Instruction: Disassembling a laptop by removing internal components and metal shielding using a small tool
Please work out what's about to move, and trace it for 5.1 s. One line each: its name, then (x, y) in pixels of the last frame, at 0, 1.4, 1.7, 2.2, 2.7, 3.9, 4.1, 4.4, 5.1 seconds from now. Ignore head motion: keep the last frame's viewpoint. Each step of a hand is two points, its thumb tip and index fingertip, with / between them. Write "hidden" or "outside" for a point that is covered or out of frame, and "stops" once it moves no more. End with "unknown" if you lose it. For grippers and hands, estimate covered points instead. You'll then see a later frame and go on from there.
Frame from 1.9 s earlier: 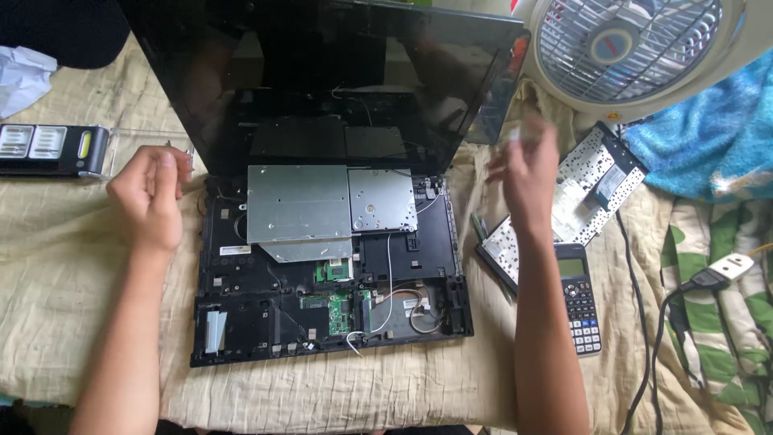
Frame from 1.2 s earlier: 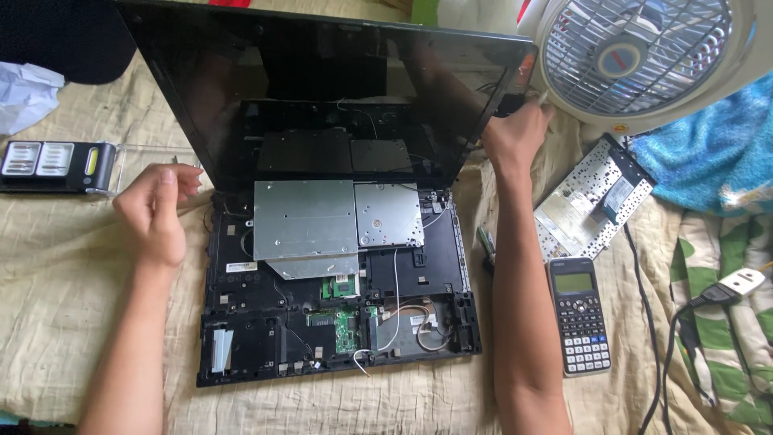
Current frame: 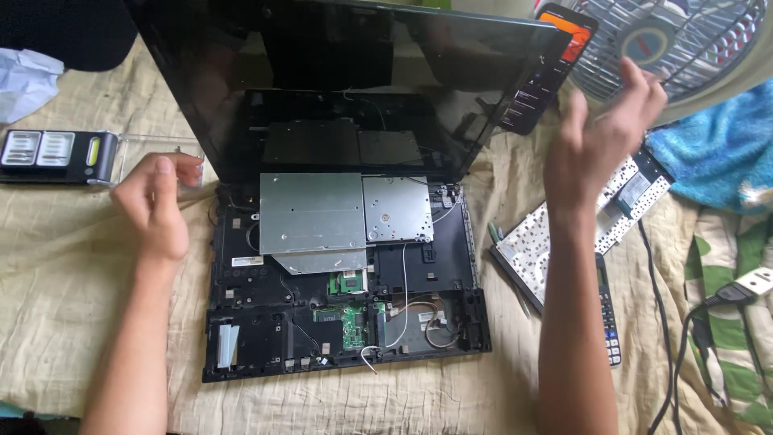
white precision screwdriver: hidden (512, 240) (491, 247) (464, 257) (457, 180) (414, 173) (411, 198) (431, 186) (407, 165)
left hand: (164, 161)/(199, 169) (215, 198)/(235, 192) (119, 189)/(164, 198) (146, 208)/(184, 215) (341, 239)/(334, 199) (348, 264)/(330, 202) (342, 260)/(324, 206) (332, 265)/(315, 214) (330, 260)/(317, 211)
right hand: (579, 96)/(621, 60) (512, 203)/(458, 202) (483, 212)/(447, 220) (440, 233)/(429, 227) (431, 160)/(434, 175) (405, 162)/(406, 175) (399, 191)/(403, 204) (430, 171)/(427, 182) (402, 151)/(405, 170)

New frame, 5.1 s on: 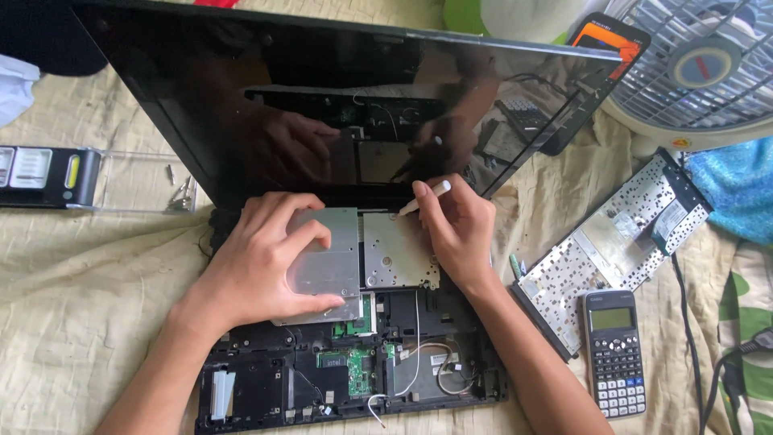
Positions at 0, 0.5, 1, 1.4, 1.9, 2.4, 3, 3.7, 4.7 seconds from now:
white precision screwdriver: (423, 199) (417, 200) (401, 206) (406, 203) (411, 202) (404, 207) (394, 212) (397, 209) (396, 216)
right hand: (418, 184)/(420, 205) (409, 190)/(415, 199) (399, 200)/(398, 187) (411, 197)/(404, 188) (415, 199)/(413, 190) (406, 188)/(416, 186) (396, 197)/(395, 187) (394, 196)/(401, 193) (398, 200)/(390, 189)

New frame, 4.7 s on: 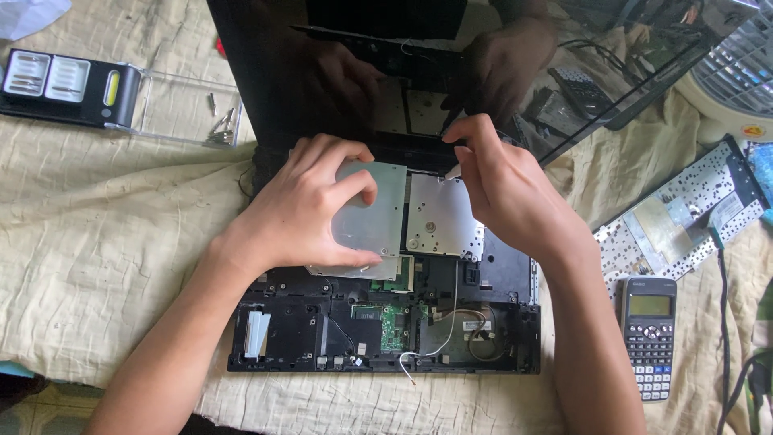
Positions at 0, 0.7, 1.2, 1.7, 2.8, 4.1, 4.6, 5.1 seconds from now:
left hand: (375, 261)/(360, 203) (374, 260)/(359, 203) (375, 260)/(358, 203) (376, 260)/(359, 203) (375, 260)/(360, 203) (378, 263)/(367, 204) (415, 194)/(402, 178) (434, 197)/(430, 184)
right hand: (461, 154)/(453, 142) (468, 160)/(456, 147) (449, 149)/(472, 147) (456, 152)/(455, 144) (462, 156)/(463, 150) (461, 156)/(454, 142) (447, 156)/(474, 162) (463, 162)/(459, 139)

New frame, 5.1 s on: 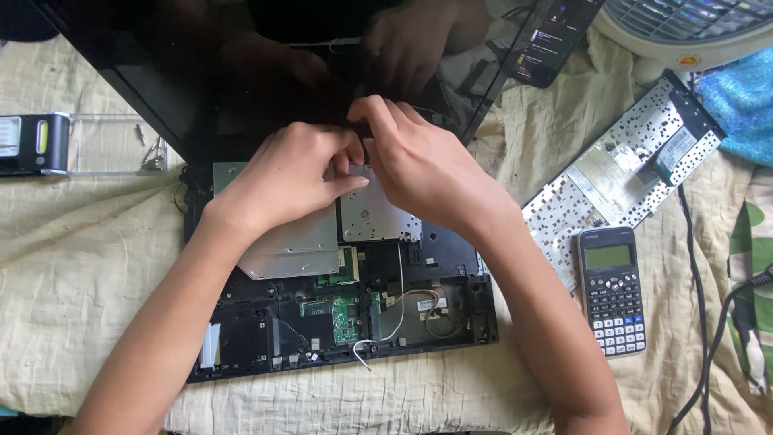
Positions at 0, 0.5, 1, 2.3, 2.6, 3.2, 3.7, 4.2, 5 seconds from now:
white precision screwdriver: (365, 152) (369, 159) hidden (422, 141) (428, 138) (420, 141) (417, 175) (446, 190) (443, 192)
left hand: (358, 182)/(352, 170) (363, 172)/(364, 161) (375, 166)/(363, 162) (357, 156)/(359, 165) (352, 155)/(358, 161) (344, 155)/(358, 159) (252, 150)/(258, 143) (100, 177)/(100, 174) (392, 246)/(404, 204)
right hand: (368, 143)/(360, 121) (364, 143)/(359, 114) (362, 152)/(370, 126) (424, 152)/(413, 141) (431, 149)/(421, 138) (412, 148)/(418, 144) (407, 169)/(416, 177) (421, 188)/(435, 194) (423, 187)/(436, 196)

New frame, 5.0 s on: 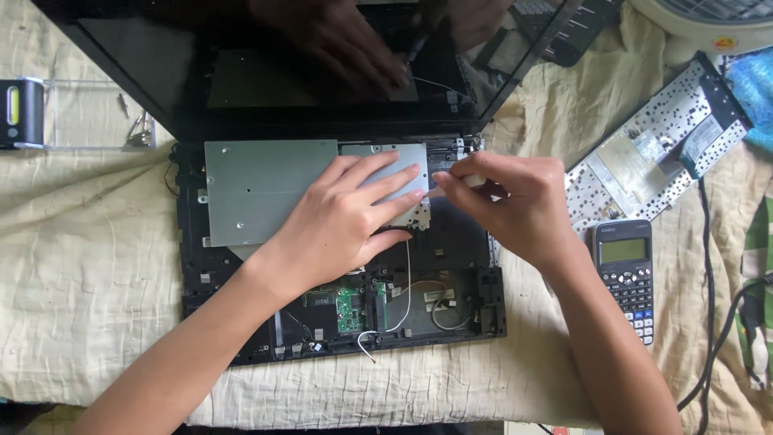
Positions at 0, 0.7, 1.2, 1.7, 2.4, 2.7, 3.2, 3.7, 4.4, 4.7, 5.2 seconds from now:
white precision screwdriver: (463, 184) (447, 188) hidden hidden hidden (430, 191) (427, 192) (434, 176) (423, 190) (419, 196) (419, 195)
right hand: (441, 177)/(455, 187) (438, 179)/(453, 187) (438, 180)/(432, 178) (421, 185)/(428, 182) (432, 187)/(420, 183) (437, 170)/(445, 168) (428, 162)/(441, 153) (430, 171)/(440, 168) (424, 190)/(422, 178) (417, 186)/(420, 176) (420, 182)/(422, 179)

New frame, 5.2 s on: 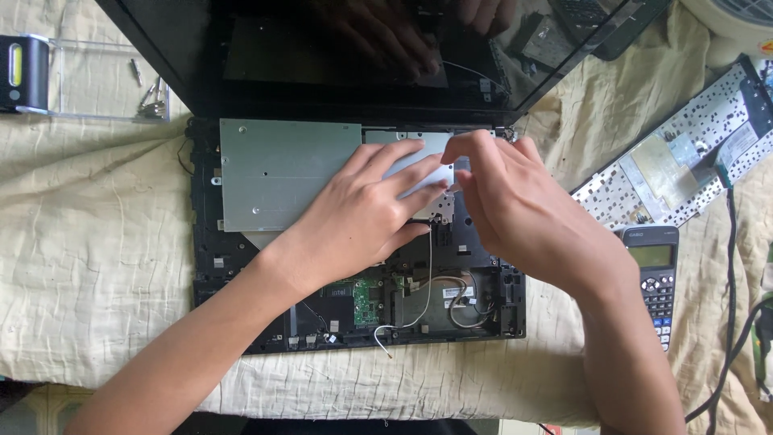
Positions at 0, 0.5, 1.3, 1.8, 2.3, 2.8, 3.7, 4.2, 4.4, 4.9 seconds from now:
left hand: (421, 226)/(441, 182) (421, 228)/(441, 182) (427, 227)/(445, 183) (422, 226)/(443, 184) (423, 229)/(440, 185) (425, 228)/(445, 184) (430, 230)/(444, 187) (430, 228)/(442, 187) (428, 227)/(447, 187) (435, 213)/(438, 192)
right hand: (458, 175)/(459, 172) (461, 178)/(457, 170) (455, 182)/(448, 170) (459, 177)/(463, 166) (456, 167)/(479, 174) (462, 184)/(454, 168) (464, 169)/(476, 173) (468, 167)/(479, 170) (464, 181)/(460, 170) (466, 184)/(457, 172)

